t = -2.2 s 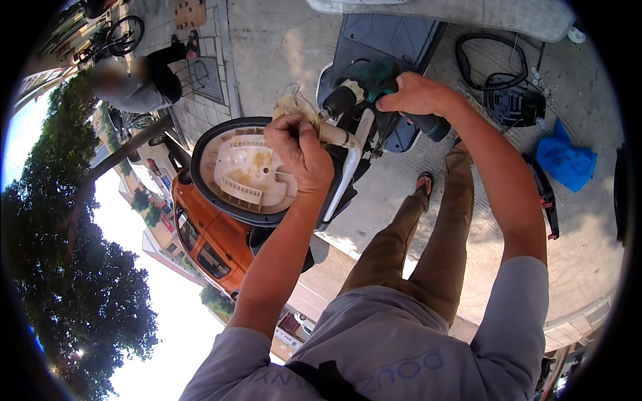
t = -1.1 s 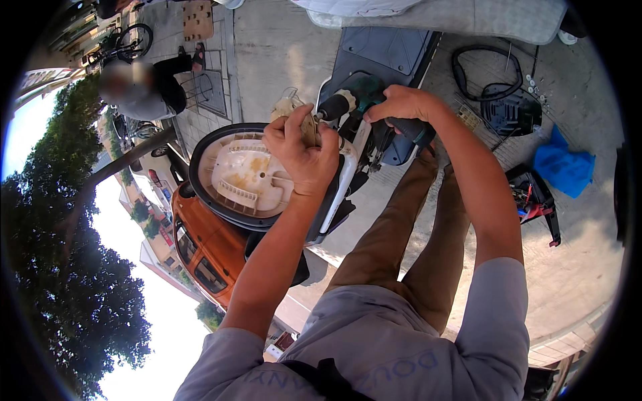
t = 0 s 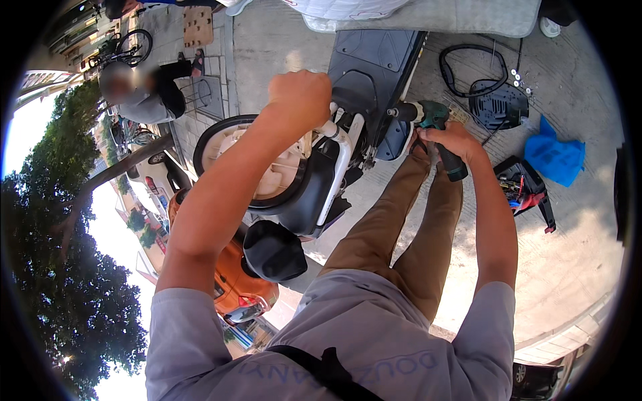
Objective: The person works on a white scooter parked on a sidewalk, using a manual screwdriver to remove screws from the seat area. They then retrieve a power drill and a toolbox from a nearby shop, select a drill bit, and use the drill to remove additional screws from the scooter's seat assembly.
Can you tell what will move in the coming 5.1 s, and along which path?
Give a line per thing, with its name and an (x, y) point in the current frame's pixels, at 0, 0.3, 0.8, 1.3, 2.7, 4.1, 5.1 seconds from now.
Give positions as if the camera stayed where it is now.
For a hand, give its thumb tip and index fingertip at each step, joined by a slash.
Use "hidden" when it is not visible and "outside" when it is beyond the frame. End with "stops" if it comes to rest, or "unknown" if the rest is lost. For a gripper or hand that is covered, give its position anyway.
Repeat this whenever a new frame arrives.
green and black cordless drill: (433, 125) (422, 130) (415, 131) (402, 118) (413, 127) (369, 93) (363, 95)
left hand: (316, 108)/(314, 100) (313, 104)/(313, 96) (311, 99)/(308, 89) (315, 102)/(306, 90) (312, 105)/(303, 91) (306, 95)/(308, 92) (308, 109)/(304, 95)
right hand: (423, 132)/(432, 139) (411, 141)/(425, 149) (408, 144)/(420, 146) (392, 130)/(404, 131) (403, 140)/(415, 141) (362, 109)/(384, 114) (356, 111)/(372, 113)

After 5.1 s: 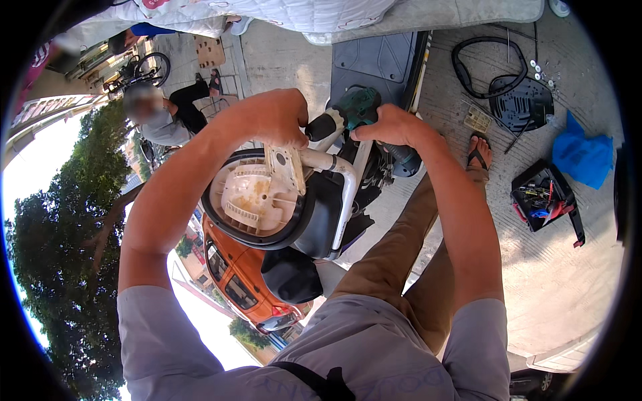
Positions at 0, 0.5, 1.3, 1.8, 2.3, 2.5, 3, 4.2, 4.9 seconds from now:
green and black cordless drill: (364, 115) (435, 141) (382, 80) (352, 67) (340, 73) (337, 78) (340, 82) (331, 84) (337, 84)
left hand: (298, 144)/(296, 127) (325, 122)/(317, 117) (320, 218)/(328, 214) (294, 168)/(291, 163) (309, 162)/(293, 155) (307, 154)/(289, 150) (306, 149)/(291, 142) (297, 145)/(290, 144) (267, 134)/(277, 138)
right hand: (356, 136)/(377, 133) (422, 162)/(445, 165) (375, 100)/(401, 94) (353, 89)/(372, 77) (343, 85)/(352, 78) (339, 89)/(346, 82) (340, 83)/(350, 73) (330, 85)/(338, 80) (337, 84)/(346, 80)

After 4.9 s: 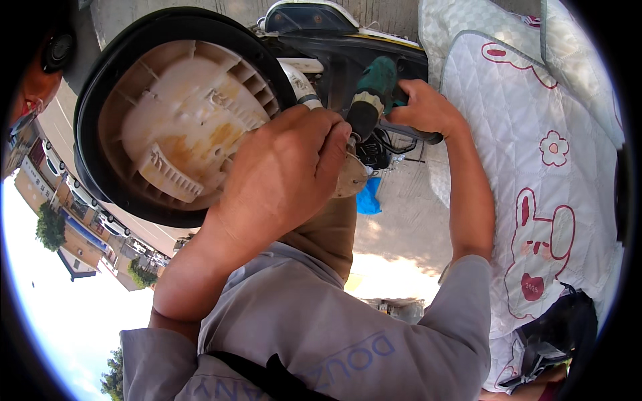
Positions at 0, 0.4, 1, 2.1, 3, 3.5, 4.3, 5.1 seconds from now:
green and black cordless drill: (384, 95) (387, 95) (385, 102) (413, 106) (392, 183) (375, 196) (383, 193) (404, 167)
left hand: (340, 135)/(331, 134) (351, 111)/(323, 116) (347, 107)/(324, 108) (350, 151)/(338, 134) (347, 144)/(340, 129) (354, 129)/(343, 120) (342, 120)/(327, 116) (347, 131)/(331, 128)
right hand: (389, 118)/(389, 103) (386, 116)/(386, 108) (384, 125)/(386, 120) (393, 120)/(402, 116) (380, 175)/(382, 177) (359, 189)/(361, 190) (366, 186)/(367, 187) (387, 164)/(389, 164)

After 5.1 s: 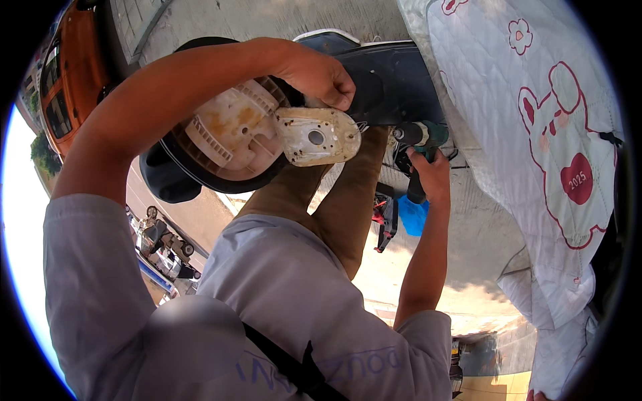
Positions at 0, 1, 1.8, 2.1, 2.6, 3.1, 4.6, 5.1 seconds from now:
green and black cordless drill: (422, 145) (416, 125) (414, 114) (415, 113) (422, 105) (418, 77) stops
left hand: (346, 109)/(335, 111) (348, 111)/(342, 115) (348, 112)/(341, 114) (346, 113)/(338, 114) (349, 112)/(341, 115) (325, 118)/(331, 107) (349, 160)/(355, 147) (350, 165)/(355, 154)
right hand: (411, 151)/(416, 153) (407, 132)/(413, 136) (404, 125)/(412, 128) (403, 125)/(412, 127) (409, 114)/(420, 119) (375, 84)/(388, 101) (343, 103)/(362, 120) (399, 87)/(397, 94)

